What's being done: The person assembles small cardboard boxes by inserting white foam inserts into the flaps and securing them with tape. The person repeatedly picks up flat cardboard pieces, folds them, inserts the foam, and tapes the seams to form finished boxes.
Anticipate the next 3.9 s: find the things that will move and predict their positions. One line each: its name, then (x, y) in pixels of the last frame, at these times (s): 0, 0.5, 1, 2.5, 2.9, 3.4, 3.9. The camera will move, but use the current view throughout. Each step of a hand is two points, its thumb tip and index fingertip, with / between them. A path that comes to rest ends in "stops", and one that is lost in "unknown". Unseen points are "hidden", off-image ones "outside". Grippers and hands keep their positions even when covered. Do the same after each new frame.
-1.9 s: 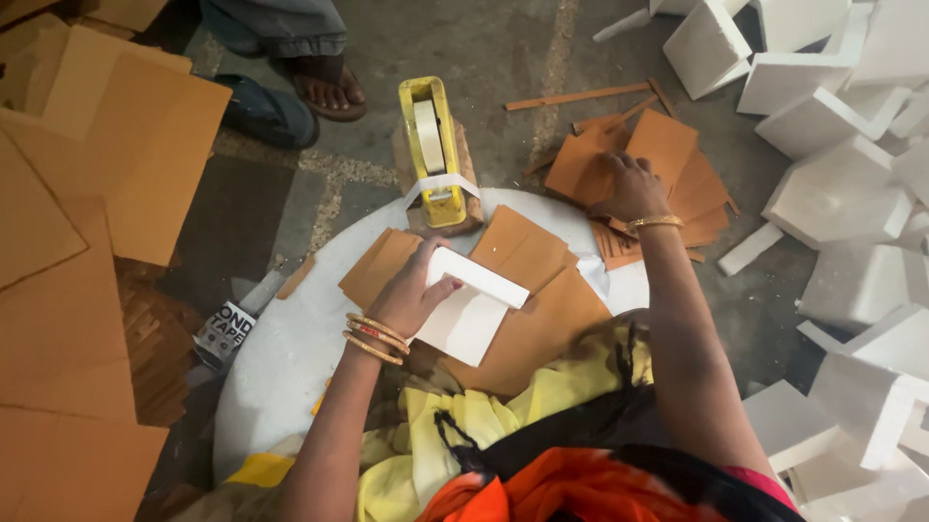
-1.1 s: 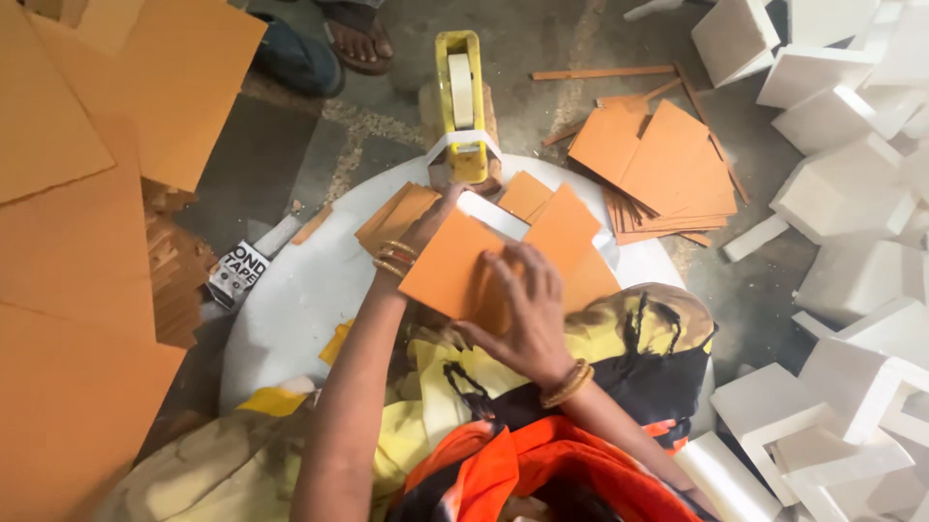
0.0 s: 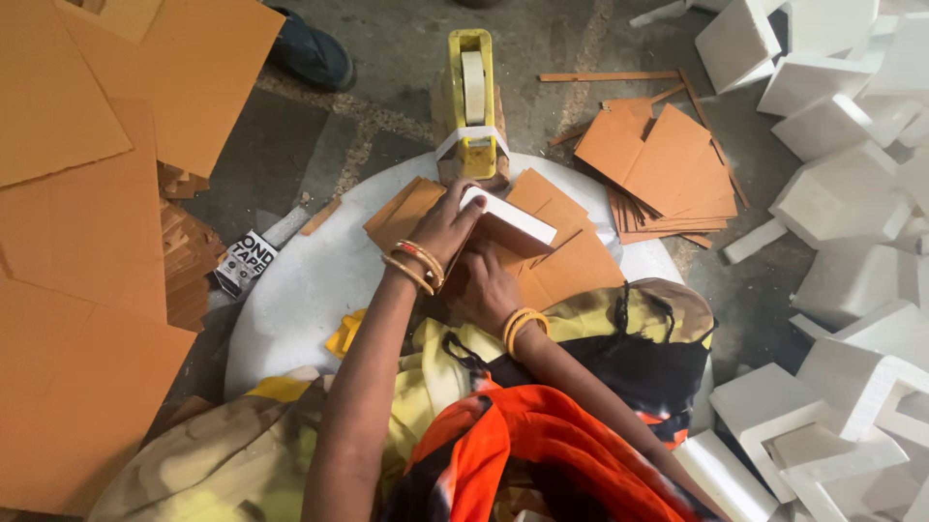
white foam corner piece: (505, 220) (495, 202) (497, 196) (492, 188) stops
small orange cardboard liner: (486, 254) (488, 241) (493, 238) (494, 230) (494, 231) (494, 235) (494, 242)
left hand: (487, 207)/(475, 183) (486, 211)/(458, 174) (488, 207)/(458, 177) (483, 200)/(453, 173) stops
right hand: (452, 300)/(465, 253) (471, 307)/(485, 253) (487, 293)/(487, 276) (472, 287)/(470, 269) (475, 289)/(471, 274) (496, 301)/(485, 279) (612, 218)/(642, 183)

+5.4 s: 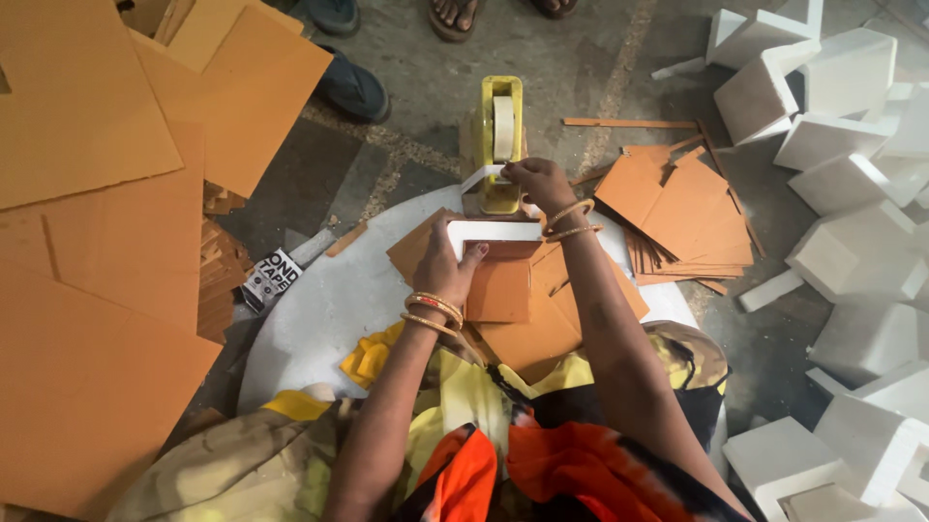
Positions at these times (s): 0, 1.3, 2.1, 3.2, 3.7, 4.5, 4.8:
small orange cardboard liner: (498, 280) (504, 275) (503, 276) (499, 284) (489, 302) (496, 288) (497, 284)
left hand: (484, 246)/(451, 218) (488, 243)/(458, 217) (487, 244)/(458, 218) (469, 295)/(438, 263) (489, 265)/(475, 223) (490, 242)/(475, 218) (493, 238)/(477, 217)
right hand: (506, 157)/(500, 166) (529, 233)/(539, 211) (504, 204)/(518, 157) (536, 259)/(549, 233) (507, 269)/(516, 243) (521, 243)/(518, 249) (511, 255)/(507, 259)

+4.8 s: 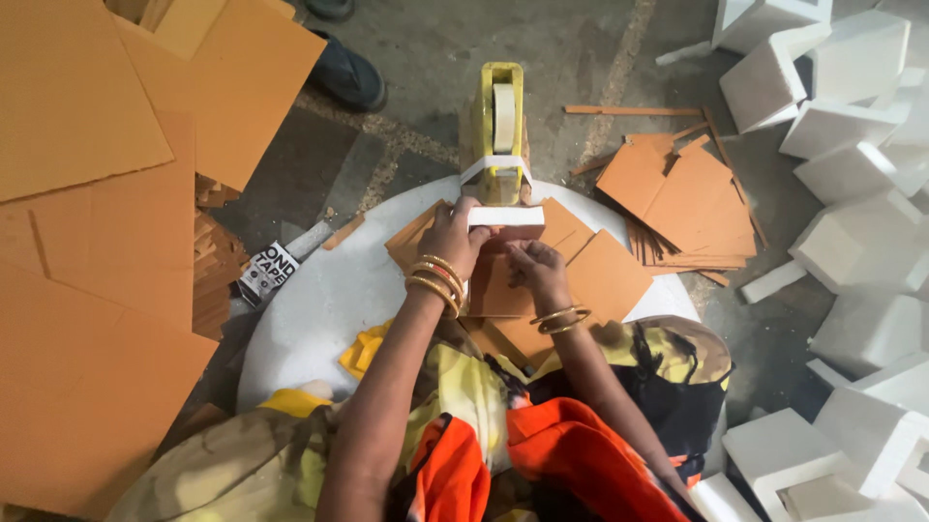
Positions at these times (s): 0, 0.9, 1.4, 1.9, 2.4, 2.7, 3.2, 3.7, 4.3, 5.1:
white foam corner piece: (504, 218) (502, 225) (499, 221) (505, 299) (493, 256) (482, 243) (501, 253) (500, 237) (504, 227) (505, 237)
small orange cardboard liner: (496, 276) (503, 276) (502, 274) (502, 329) (496, 293) (496, 301) (492, 301) (499, 287) stops
orange cardboard outer cover: hidden hidden hidden (500, 270) (471, 240) hidden hidden hidden hidden hidden
left hand: (493, 229)/(476, 207) (492, 238)/(477, 208) (487, 237)/(478, 208) (476, 307)/(483, 274) (456, 278)/(431, 252) (481, 299)/(455, 242) (484, 261)/(477, 232) (484, 249)/(474, 223) (493, 240)/(480, 216) (493, 250)/(482, 221)
right hand: (511, 246)/(507, 250) (538, 198)/(541, 164) (503, 186)/(510, 142) (517, 250)/(532, 193) (531, 276)/(528, 249) (513, 262)/(520, 227) (531, 197)/(526, 181) (520, 203)/(521, 214) (513, 250)/(528, 255) (510, 189)/(526, 153)

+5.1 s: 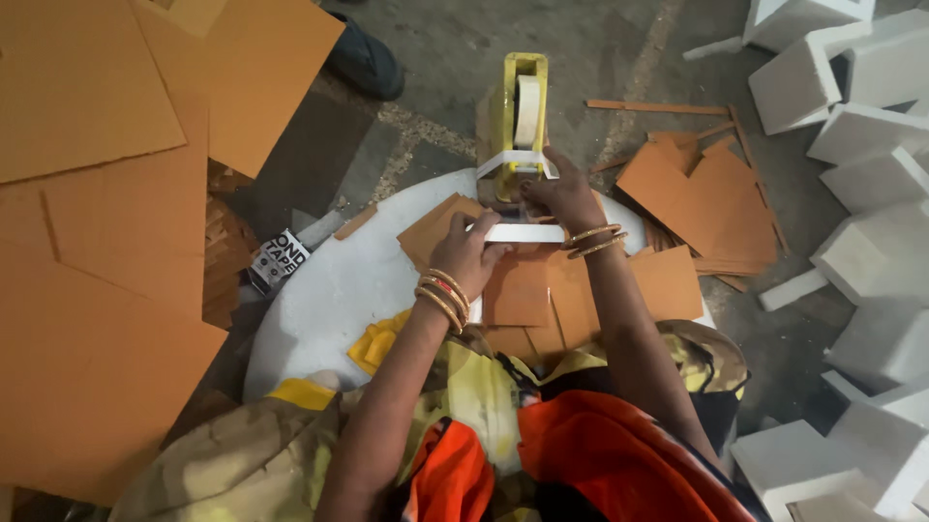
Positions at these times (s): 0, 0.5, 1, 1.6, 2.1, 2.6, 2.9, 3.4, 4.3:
white foam corner piece: (520, 233) (518, 243) (523, 324) (495, 259) hidden hidden hidden (495, 269) hidden
small orange cardboard liner: (515, 284) (516, 291) (522, 344) (496, 297) hidden hidden hidden hidden hidden
orange cardboard outer cover: hidden hidden (520, 286) (471, 235) (527, 258) (503, 267) (514, 268) (537, 248) (535, 250)
left hand: (508, 247)/(497, 217) (509, 258)/(504, 229) (499, 330)/(504, 301) (448, 292)/(425, 262) (471, 279)/(437, 233) (472, 268)/(462, 239) (470, 267)/(460, 236) (503, 232)/(498, 206) (526, 250)/(500, 206)
right hand: (527, 184)/(544, 148) (524, 207)/(535, 158) (532, 267)/(560, 203) (554, 261)/(532, 238) (531, 316)/(518, 261) (523, 273)/(522, 242) (531, 145)/(527, 152) (531, 247)/(527, 237) (556, 281)/(576, 224)

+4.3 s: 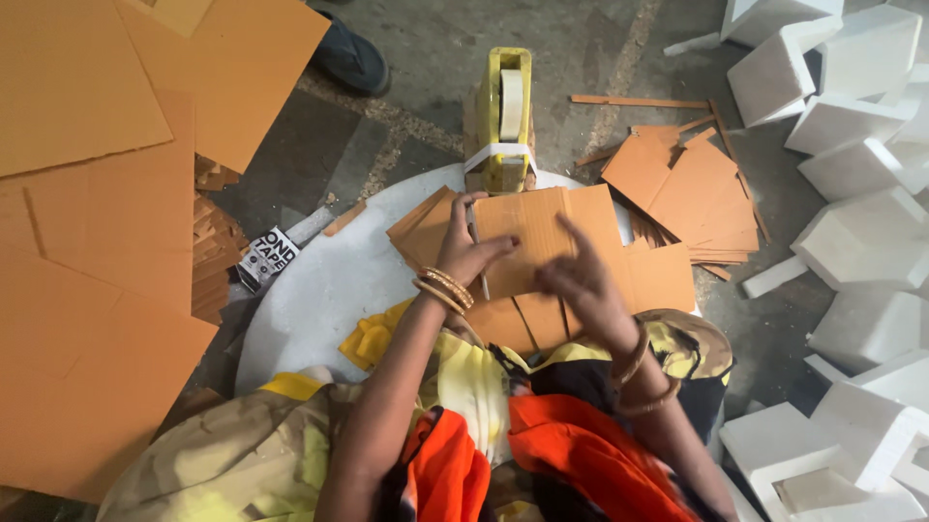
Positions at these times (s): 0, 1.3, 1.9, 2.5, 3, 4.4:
orange cardboard outer cover: (523, 242) (520, 291) (522, 308) (529, 314) (432, 339) hidden
orange cardboard outer cover: hidden hidden hidden (592, 269) (592, 269) (543, 267)
left hand: (514, 242)/(487, 199) (503, 303)/(486, 245) (505, 332)/(485, 273) (511, 344)/(500, 288) (306, 279)/(287, 227) (450, 266)/(406, 218)
right hand: (544, 270)/(562, 214) (511, 230)/(525, 162) (514, 248)/(515, 200) (531, 251)/(526, 220) (482, 297)/(465, 282) (640, 245)/(694, 232)

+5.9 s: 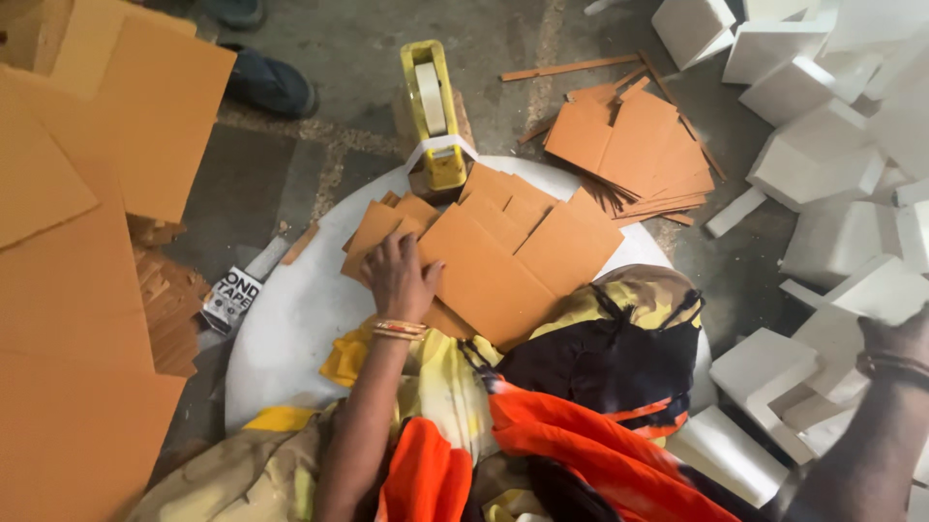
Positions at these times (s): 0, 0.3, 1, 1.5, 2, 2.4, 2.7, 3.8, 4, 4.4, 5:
white foam corner piece: (849, 348) (848, 348) (496, 306) (479, 296) (479, 301) (476, 306) (480, 305) (488, 291) (479, 287) (471, 273) (468, 267)
orange cardboard outer cover: (511, 264) (513, 271) (448, 250) (447, 249) (448, 250) (446, 251) (442, 252) (494, 345) (492, 341) (465, 331) (465, 322)
left hand: (441, 265)/(413, 235) (453, 269)/(425, 250) (384, 260)/(366, 238) (392, 262)/(367, 242) (391, 262)/(367, 243) (400, 275)/(375, 255) (392, 260)/(369, 242) (461, 298)/(439, 251) (461, 283)/(426, 226) (453, 260)/(431, 222) (453, 259)/(427, 224)
right hand: (851, 315)/(911, 300) (861, 339)/(889, 330) (502, 260)/(495, 234) (532, 264)/(515, 210) (499, 257)/(471, 231) (503, 263)/(484, 233) (505, 264)/(486, 233) (518, 279)/(518, 254) (499, 282)/(499, 251) (536, 224)/(528, 201) (585, 163)/(597, 113)

